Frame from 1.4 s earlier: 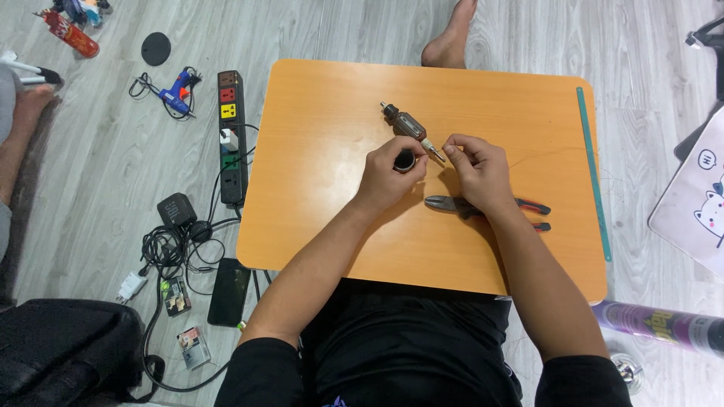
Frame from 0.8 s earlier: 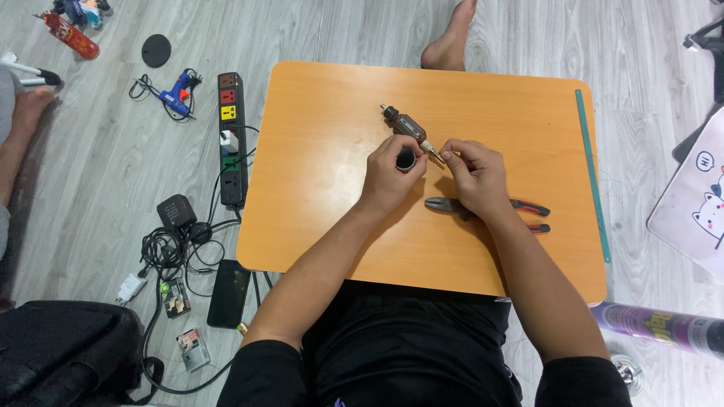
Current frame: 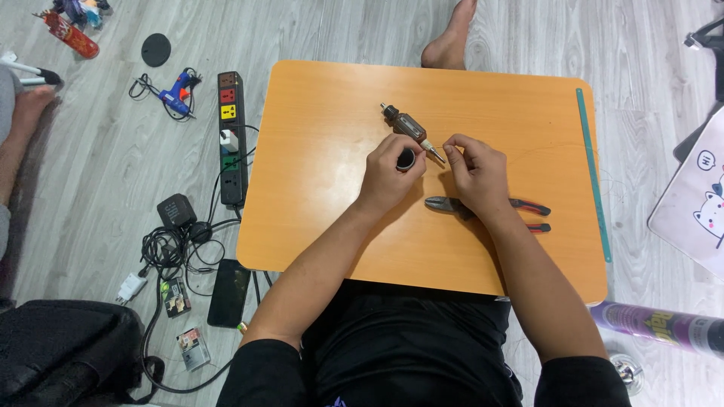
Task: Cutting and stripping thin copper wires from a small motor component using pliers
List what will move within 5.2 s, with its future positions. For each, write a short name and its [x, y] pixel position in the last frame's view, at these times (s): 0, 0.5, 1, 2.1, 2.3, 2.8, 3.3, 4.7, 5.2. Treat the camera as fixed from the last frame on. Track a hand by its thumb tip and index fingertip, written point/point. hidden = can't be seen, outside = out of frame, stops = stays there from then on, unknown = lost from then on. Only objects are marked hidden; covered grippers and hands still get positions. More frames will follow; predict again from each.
right hand: [448, 146]/[445, 146] [448, 146]/[445, 145] [438, 157]/[436, 155] [444, 160]/[431, 154] [447, 159]/[432, 152] [448, 156]/[432, 154] [448, 155]/[432, 153] [447, 154]/[448, 153] [438, 162]/[444, 162]

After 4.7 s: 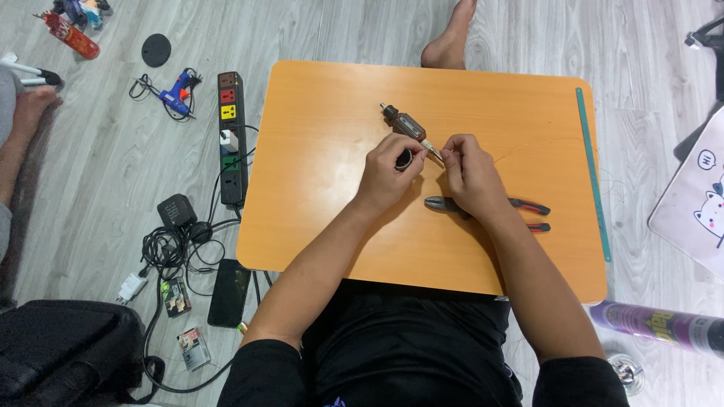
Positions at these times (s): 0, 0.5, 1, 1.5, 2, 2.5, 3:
copper-wound cylindrical coil: [403, 159] [402, 156] [406, 159] [399, 152] [398, 144] [399, 141] [412, 155]
left hand: [425, 150]/[423, 150] [421, 145]/[419, 146] [427, 156]/[424, 149] [418, 167]/[413, 137] [426, 156]/[407, 118] [410, 152]/[398, 120] [421, 165]/[426, 132]
right hand: [447, 153]/[448, 151] [438, 161]/[444, 161] [438, 157]/[433, 158] [442, 157]/[436, 156] [428, 171]/[423, 166] [428, 174]/[422, 172] [439, 167]/[430, 168]

